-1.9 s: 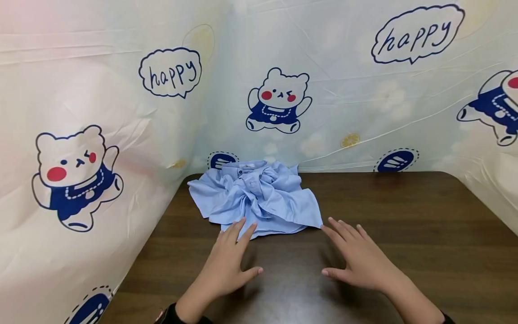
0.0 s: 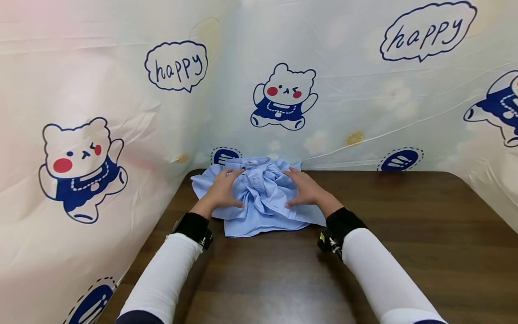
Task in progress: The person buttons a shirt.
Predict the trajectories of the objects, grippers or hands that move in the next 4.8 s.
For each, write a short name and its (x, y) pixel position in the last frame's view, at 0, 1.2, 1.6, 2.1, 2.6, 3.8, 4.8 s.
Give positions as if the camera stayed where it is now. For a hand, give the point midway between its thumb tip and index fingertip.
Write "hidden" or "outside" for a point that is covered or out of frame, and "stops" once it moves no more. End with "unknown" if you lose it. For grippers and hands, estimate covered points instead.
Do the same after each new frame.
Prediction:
light blue short-sleeved shirt: (261, 194) (266, 200) (278, 205) (297, 214) (317, 220) (321, 216) (320, 217)
left hand: (237, 188) (245, 210) (256, 217) (273, 224) (291, 228) (266, 192) (255, 198)
right hand: (277, 189) (282, 209) (294, 217) (312, 228) (331, 237) unknown

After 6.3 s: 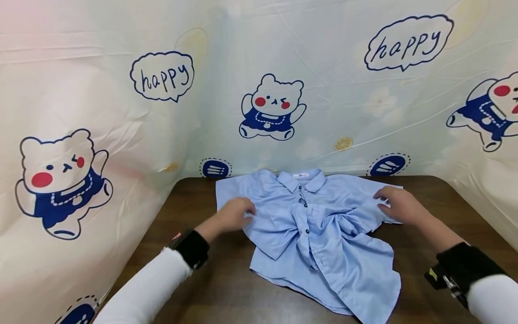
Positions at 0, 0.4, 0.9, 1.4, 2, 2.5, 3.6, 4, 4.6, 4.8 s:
light blue short-sleeved shirt: (311, 230) (310, 236) (309, 246) (310, 249) (310, 245) (305, 241) (308, 248) stops
left hand: (245, 219) (257, 273) (235, 304) (248, 239) (247, 233) (244, 218) (240, 233) (240, 229) (238, 237) (235, 236)
right hand: (371, 208) (357, 263) (374, 291) (355, 243) (341, 230) (338, 223) (354, 242) stops

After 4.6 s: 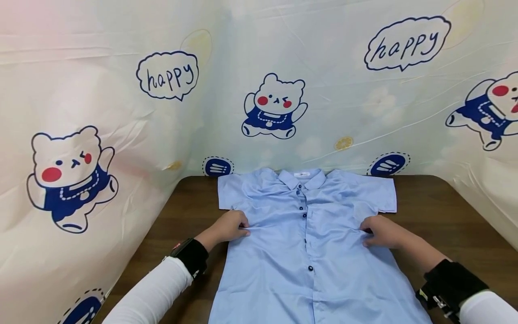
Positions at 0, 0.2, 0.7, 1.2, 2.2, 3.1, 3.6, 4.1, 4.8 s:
light blue short-sleeved shirt: (308, 245) (308, 245) (311, 237) (307, 212) (306, 233) (306, 242) stops
left hand: (240, 234) (237, 232) (231, 212) (224, 208) (224, 255) (221, 236) (220, 238) (240, 215) (286, 201)
right hand: (355, 243) (358, 241) (369, 210) (378, 211) (376, 267) (378, 241) (378, 242) (353, 224) (298, 201)

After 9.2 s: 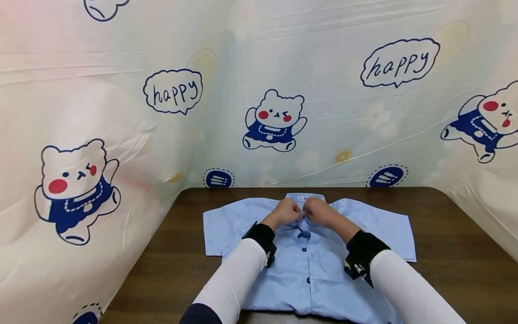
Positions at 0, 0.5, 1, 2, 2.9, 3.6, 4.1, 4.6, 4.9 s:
left hand: (291, 219) (292, 216) (293, 216) (263, 223) (270, 221) (288, 227) (292, 224) (293, 222) (292, 218)
right hand: (297, 214) (296, 216) (297, 214) (333, 221) (318, 216) (301, 224) (299, 223) stops

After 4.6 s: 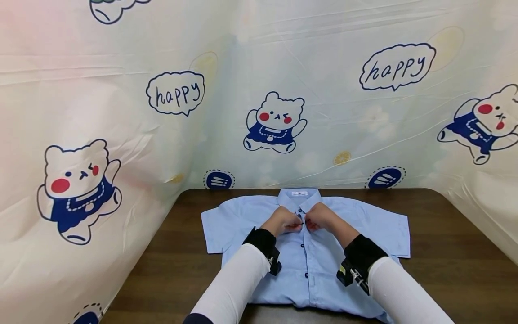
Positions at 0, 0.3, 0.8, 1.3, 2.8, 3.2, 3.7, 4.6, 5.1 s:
light blue short-sleeved shirt: (305, 249) (305, 249) (305, 249) (305, 249) (303, 237) stops
left hand: (294, 223) (292, 218) (290, 221) (290, 223) (264, 238) (284, 234) (290, 239) (295, 234) (294, 232)
right hand: (298, 222) (297, 224) (299, 224) (297, 223) (321, 230) (296, 237) (302, 236) (298, 234) (297, 237)

